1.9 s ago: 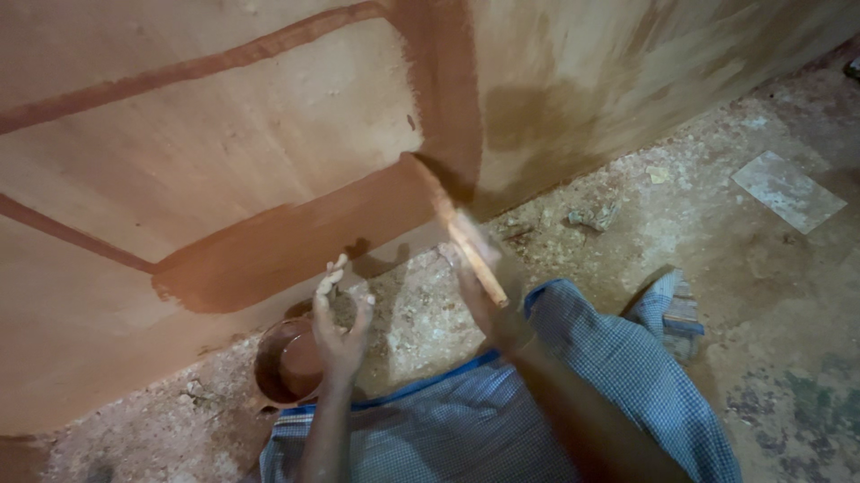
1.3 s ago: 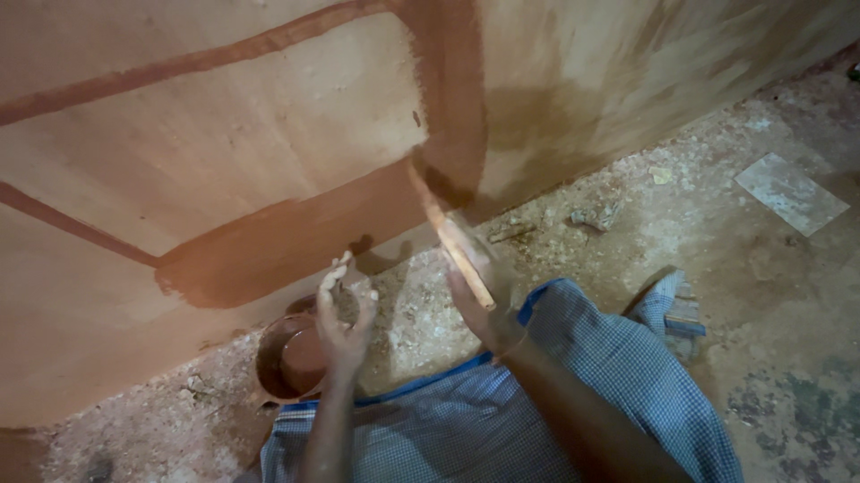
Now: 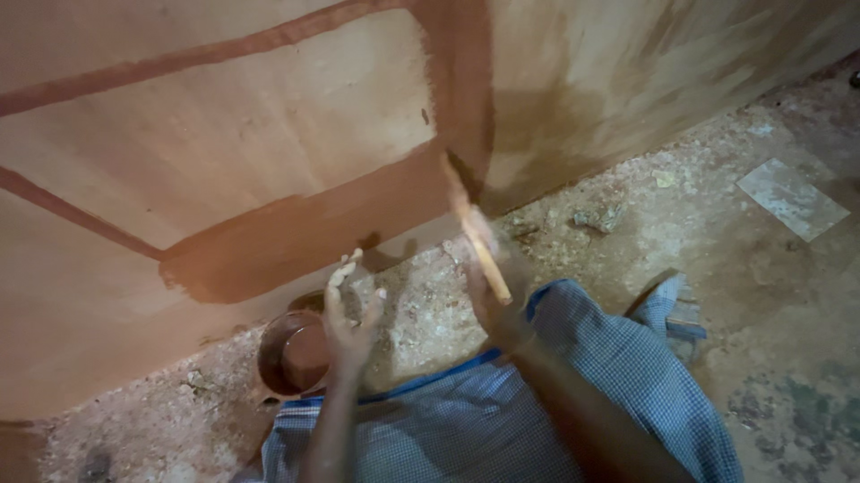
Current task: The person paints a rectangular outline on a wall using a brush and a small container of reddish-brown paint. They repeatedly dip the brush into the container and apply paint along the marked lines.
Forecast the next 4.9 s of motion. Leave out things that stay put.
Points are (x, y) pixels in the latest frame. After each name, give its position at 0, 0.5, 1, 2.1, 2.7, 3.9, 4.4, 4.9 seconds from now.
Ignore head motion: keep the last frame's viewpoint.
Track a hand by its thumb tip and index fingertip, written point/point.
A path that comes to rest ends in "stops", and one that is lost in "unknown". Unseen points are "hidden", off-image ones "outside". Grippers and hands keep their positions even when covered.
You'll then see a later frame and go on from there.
wooden-handled paintbrush: (473, 228) (485, 226) (432, 239) (446, 239) (458, 233) (451, 238) (453, 239) (409, 251)
right hand: (471, 243)/(474, 219) (482, 242)/(491, 217) (438, 259)/(433, 242) (443, 263)/(437, 238) (460, 254)/(456, 231) (448, 265)/(445, 241) (448, 259)/(447, 242) (407, 274)/(405, 259)

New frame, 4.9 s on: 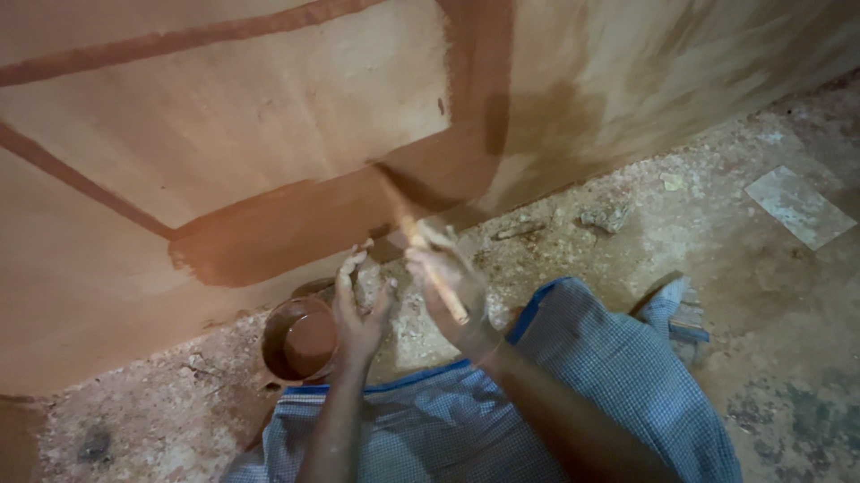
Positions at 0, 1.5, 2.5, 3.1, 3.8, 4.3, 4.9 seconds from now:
wooden-handled paintbrush: (418, 243) (409, 254) (402, 253) (361, 264) (337, 279) (358, 267) (371, 266)
left hand: (390, 284)/(361, 252) (384, 280)/(357, 254) (375, 279)/(348, 254) (339, 295)/(308, 269) (323, 294)/(288, 270) stops
right hand: (415, 265)/(413, 251) (400, 277)/(403, 258) (397, 269)/(397, 259) (374, 296)/(363, 280) (346, 311)/(334, 294) (356, 295)/(349, 279) (362, 289)/(359, 277)

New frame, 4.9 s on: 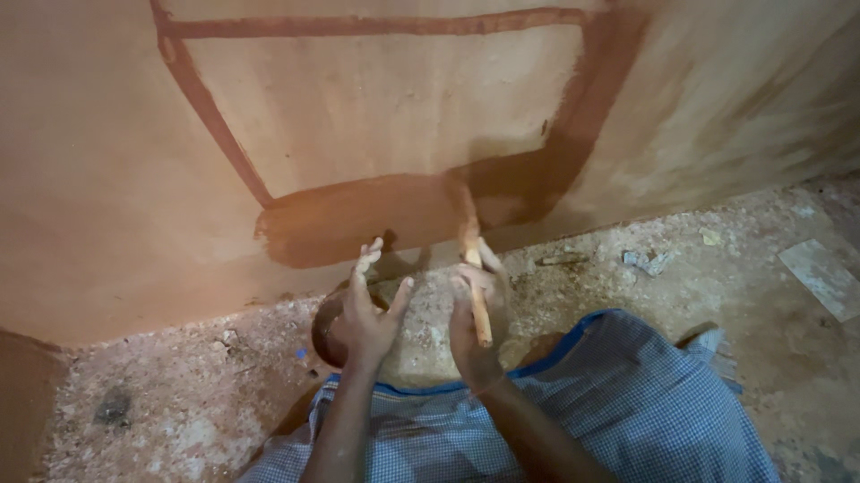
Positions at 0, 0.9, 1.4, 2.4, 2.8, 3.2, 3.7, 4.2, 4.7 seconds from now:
wooden-handled paintbrush: (473, 262) (423, 273) (515, 259) (320, 288) (315, 291) (333, 294) (509, 261) (327, 290) (539, 260)
left hand: (409, 283)/(375, 250) (401, 279)/(371, 254) (319, 269)/(311, 274) (237, 290)/(232, 290) (238, 284)/(235, 286) (246, 281)/(242, 284) (270, 280)/(265, 280) stops
right hand: (460, 282)/(459, 270) (410, 290)/(408, 280) (499, 289)/(494, 279) (325, 313)/(323, 304) (318, 322)/(319, 310) (335, 328)/(336, 318) (492, 281)/(489, 277) (321, 319)/(322, 311) (520, 284)/(518, 278)

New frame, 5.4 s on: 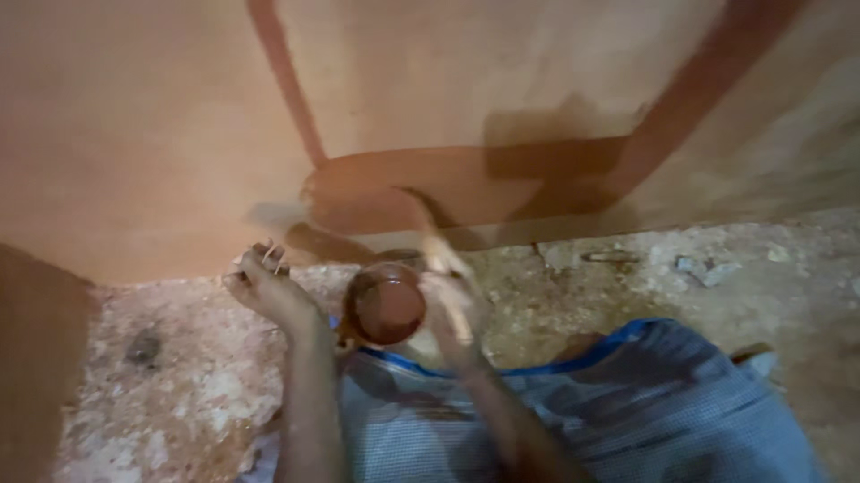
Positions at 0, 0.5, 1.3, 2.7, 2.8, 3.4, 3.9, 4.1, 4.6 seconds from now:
wooden-handled paintbrush: (439, 264) (487, 269) (495, 335) (611, 298) (591, 297) (601, 272) (560, 276) (610, 275) (578, 275)
left hand: (248, 255)/(247, 257) (412, 274)/(414, 274) (489, 343)/(494, 345) (465, 360)/(467, 353) (476, 316)/(479, 310) (518, 326)/(516, 307) (515, 322)/(507, 298) stops
right hand: (435, 298)/(428, 285) (487, 304)/(488, 281) (516, 418)/(532, 353) (593, 310)/(591, 314) (582, 311)/(580, 316) (599, 286)/(585, 298) (572, 300)/(560, 307) (597, 293)/(590, 300) (572, 298)/(567, 297)

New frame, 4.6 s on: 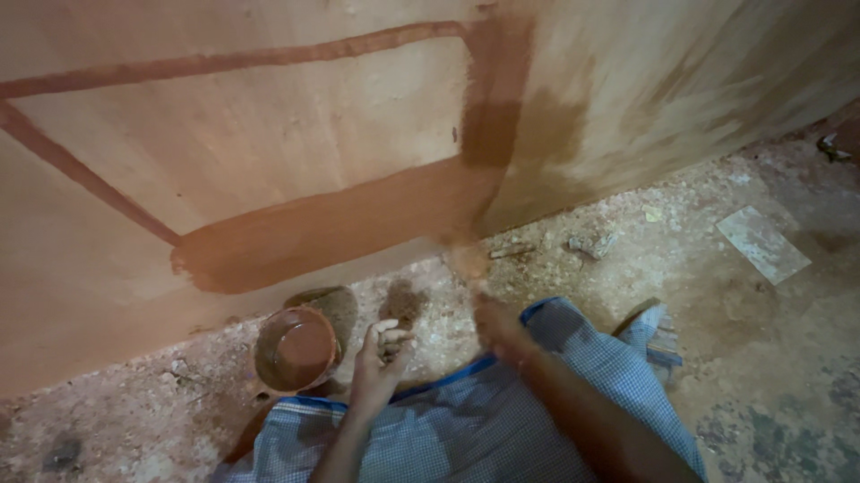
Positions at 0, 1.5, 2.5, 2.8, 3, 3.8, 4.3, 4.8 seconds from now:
wooden-handled paintbrush: (476, 283) (494, 281) (516, 262) (407, 305) (507, 267) (479, 269) (521, 254) (519, 252)
left hand: (410, 345)/(398, 325) (414, 348)/(401, 328) (418, 348)/(408, 336) (421, 350)/(406, 348) (415, 347)/(404, 334) stops
right hand: (475, 305)/(471, 305) (485, 296)/(481, 294) (502, 293)/(502, 299) (444, 330)/(443, 314) (496, 291)/(503, 285) (480, 298)/(487, 272) (512, 285)/(521, 264) (508, 286)/(521, 265)

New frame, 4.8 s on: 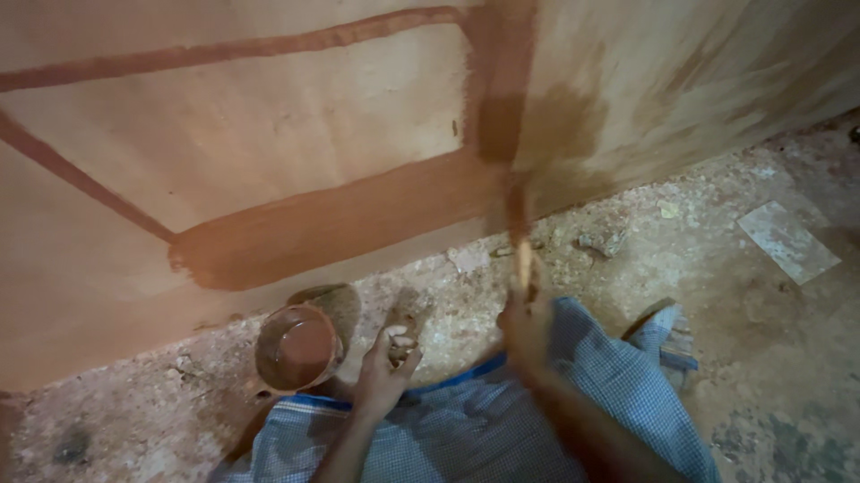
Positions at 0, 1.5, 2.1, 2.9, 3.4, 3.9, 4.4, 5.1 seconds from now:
wooden-handled paintbrush: (523, 251) (468, 262) (328, 295) (476, 267) (395, 290) (359, 313) (423, 289) (415, 297)
left hand: (419, 349)/(405, 334) (409, 339)/(394, 323) (407, 338)/(405, 326) (406, 338)/(392, 324) (398, 346)/(389, 339) (398, 347)/(388, 330) (406, 345)/(397, 341) (412, 351)/(401, 348)
right hand: (510, 286)/(525, 264) (445, 306)/(449, 287) (315, 348)/(331, 308) (462, 302)/(473, 278) (398, 325)/(403, 315) (385, 345)/(389, 308) (425, 321)/(434, 288) (419, 317)/(420, 294)

